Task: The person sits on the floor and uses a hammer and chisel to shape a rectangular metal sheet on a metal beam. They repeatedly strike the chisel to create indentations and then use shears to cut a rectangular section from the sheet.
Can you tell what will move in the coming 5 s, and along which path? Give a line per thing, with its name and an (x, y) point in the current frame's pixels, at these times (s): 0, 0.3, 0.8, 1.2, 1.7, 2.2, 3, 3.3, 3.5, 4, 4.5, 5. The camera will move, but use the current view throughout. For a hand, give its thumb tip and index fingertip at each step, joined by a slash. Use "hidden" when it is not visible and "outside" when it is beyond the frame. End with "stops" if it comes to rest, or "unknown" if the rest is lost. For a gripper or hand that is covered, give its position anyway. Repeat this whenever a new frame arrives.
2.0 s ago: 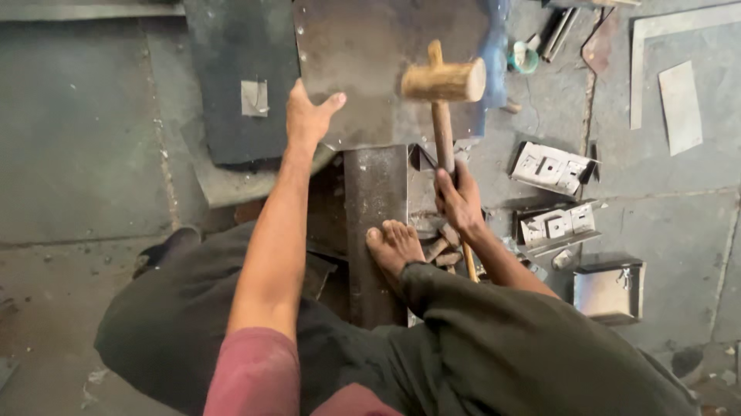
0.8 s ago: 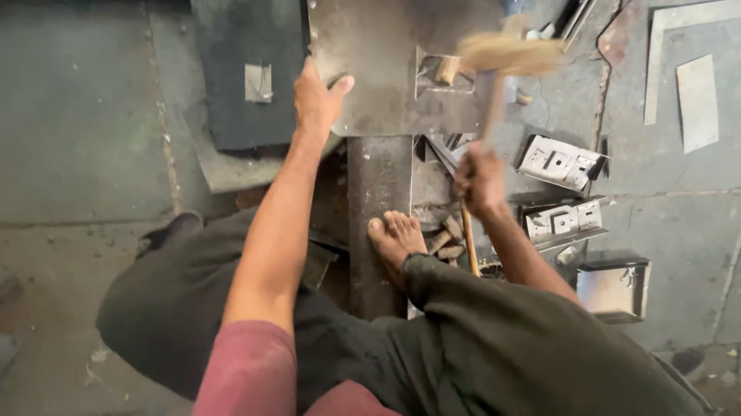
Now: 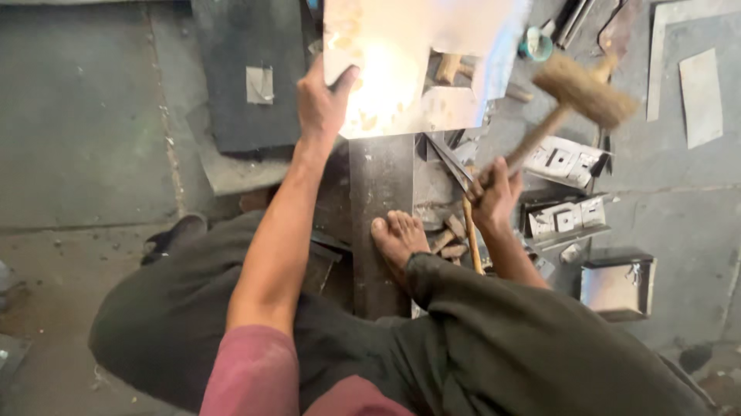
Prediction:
metal sheet with rectangular cutout: (417, 60) (421, 88) (403, 92) (406, 85) (401, 90) (399, 86) (401, 86) (401, 85) (401, 88) (398, 89) (320, 33) (385, 94)
large wooden mallet: (575, 101) (569, 151) (557, 59) (562, 71) (538, 52) (474, 79) (476, 18) (478, 34) (441, 38) (427, 91) (554, 108) (570, 126)
left hand: (358, 73)/(344, 57) (313, 80)/(326, 62) (350, 110)/(314, 88) (356, 104)/(315, 84) (352, 104)/(320, 85) (348, 104)/(315, 83) (348, 104)/(314, 82) (350, 101)/(317, 80) (348, 102)/(317, 82) (345, 101)/(324, 77) (393, 80)/(413, 40) (298, 31)/(260, 18)
right hand: (497, 161)/(495, 173) (519, 186)/(517, 194) (499, 149)/(488, 157) (467, 149)/(461, 158) (449, 152)/(455, 154) (450, 175)/(456, 169) (454, 129)/(463, 124) (450, 129)/(458, 123) (445, 146)/(457, 143) (457, 163)/(465, 159) (501, 169)/(501, 179) (515, 182)/(516, 192)

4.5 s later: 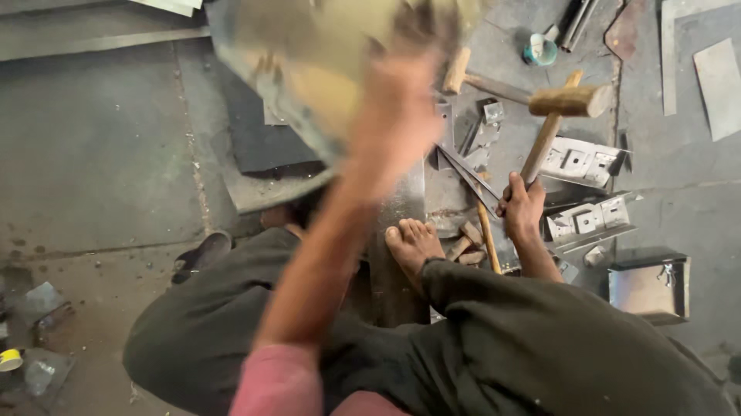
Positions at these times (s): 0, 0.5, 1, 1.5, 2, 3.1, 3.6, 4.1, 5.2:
metal sheet with rectangular cutout: (330, 58) (395, 108) (444, 116) (456, 113) (457, 115) (453, 112) (444, 110) (438, 64) (467, 81)
large wooden mallet: (564, 110) (582, 127) (523, 108) (456, 102) (560, 92) (508, 89) (544, 122) (582, 141) (549, 59)
left hand: (400, 95)/(416, 57) (311, 57)/(276, 48) (397, 108)/(378, 99) (395, 107)/(373, 95) (399, 102)/(373, 92) (401, 101)/(376, 86) (423, 91)/(412, 83) (351, 110)/(374, 88) (394, 105)/(379, 48)
right hand: (515, 173)/(515, 183) (529, 186)/(531, 195) (485, 179)/(484, 186) (459, 168)/(460, 179) (470, 157)/(467, 175) (461, 169)/(463, 187) (499, 183)/(503, 190) (521, 191)/(522, 196) (452, 152)/(458, 154)

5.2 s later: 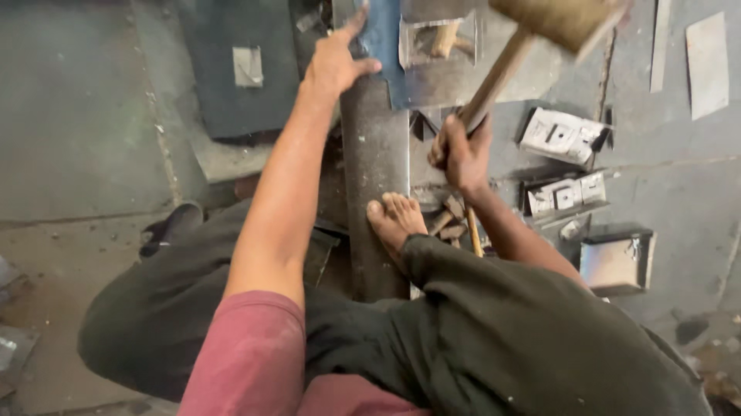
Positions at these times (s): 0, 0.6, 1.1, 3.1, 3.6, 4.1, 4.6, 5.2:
metal sheet with rectangular cutout: (457, 44) (445, 43) (449, 36) hidden (376, 21) (425, 29) (441, 53) (438, 62)
large wooden mallet: (546, 23) (477, 59) (555, 33) (494, 107) (511, 63) (552, 60) (552, 42) (497, 62)
right hand: (438, 123)/(444, 125) (449, 142)/(462, 136) (448, 124)/(459, 114) (428, 118)/(432, 130) (463, 108)/(465, 107) (484, 104)/(494, 100) (487, 117)/(488, 116) (460, 128)/(458, 147)

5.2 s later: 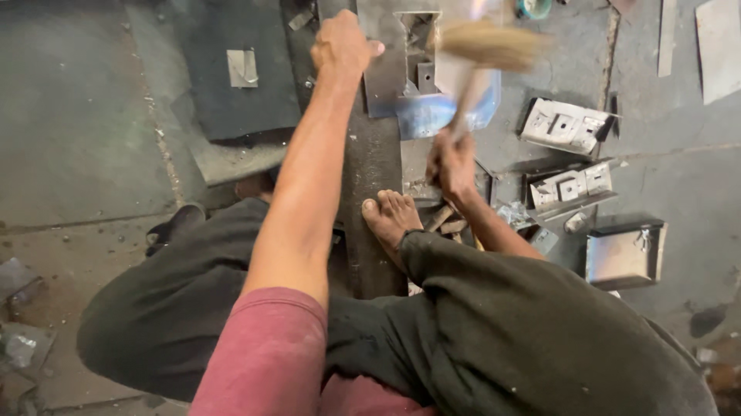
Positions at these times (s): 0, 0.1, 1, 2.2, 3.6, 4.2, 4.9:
metal sheet with rectangular cutout: (431, 55) (432, 55) (434, 45) (436, 54) (335, 39) (377, 64) (399, 66)
large wooden mallet: (489, 53) (477, 46) (444, 72) (448, 43) (623, 59) (521, 50) (502, 27)
left hand: (381, 48)/(353, 33) (381, 49)/(352, 34) (383, 47)/(354, 28) (387, 44)/(359, 24) (431, 26)/outside (325, 26)/(282, 10) (358, 31)/(320, 13)
right hand: (453, 123)/(452, 142) (452, 120)/(452, 138) (441, 135)/(444, 149) (449, 127)/(453, 129) (543, 114)/(547, 118) (456, 131)/(473, 126) (472, 112)/(471, 113)

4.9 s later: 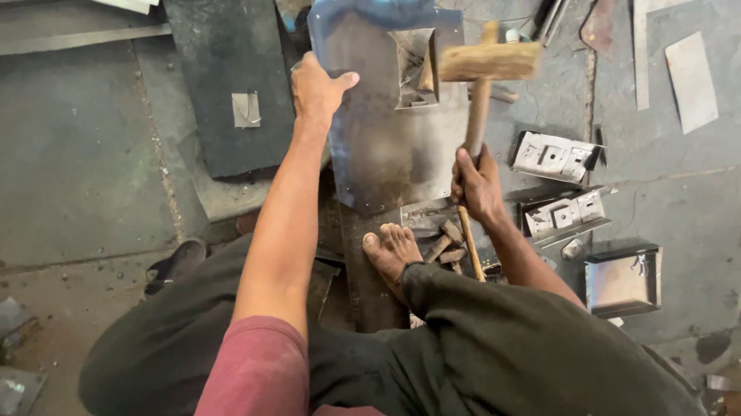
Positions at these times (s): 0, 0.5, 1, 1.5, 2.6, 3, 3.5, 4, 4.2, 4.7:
metal sheet with rectangular cutout: (394, 106) (395, 104) (395, 107) (402, 109) (398, 108) (403, 106) (399, 111) (374, 90) (363, 80) (336, 82)
large wooden mallet: (487, 72) (521, 33) (455, 68) (555, 79) (492, 33) (527, 53) (508, 93) (417, 222) stops
long metal dividers: (439, 189) (439, 189) (439, 189) (439, 189) (439, 189) (439, 189) (439, 189) (439, 189) (439, 189) (421, 174)
right hand: (465, 148)/(464, 148) (457, 121)/(459, 133) (443, 142)/(448, 148) (463, 147)/(463, 159) (444, 121)/(452, 119) (442, 138)/(451, 136) (460, 176)/(469, 175) (442, 232)/(452, 220) (456, 198)/(472, 179) (445, 188)/(450, 182)

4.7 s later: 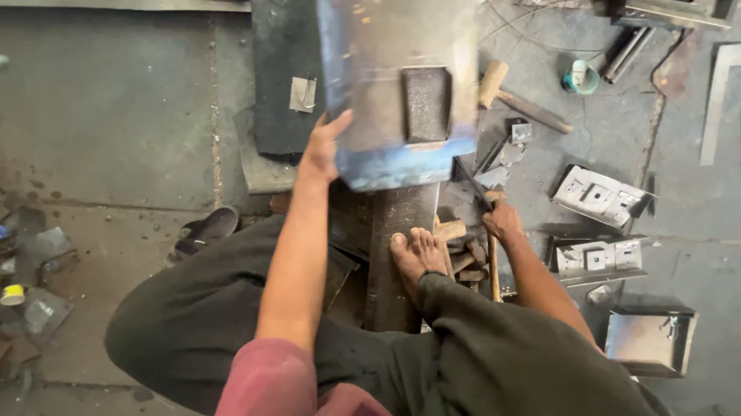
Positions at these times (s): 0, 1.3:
metal sheet with rectangular cutout: (399, 83) (262, 71)
long metal dividers: (472, 185) (362, 105)
left hand: (343, 111)/(360, 98) (201, 24)/outside
right hand: (481, 208)/(488, 203) (380, 184)/(376, 174)

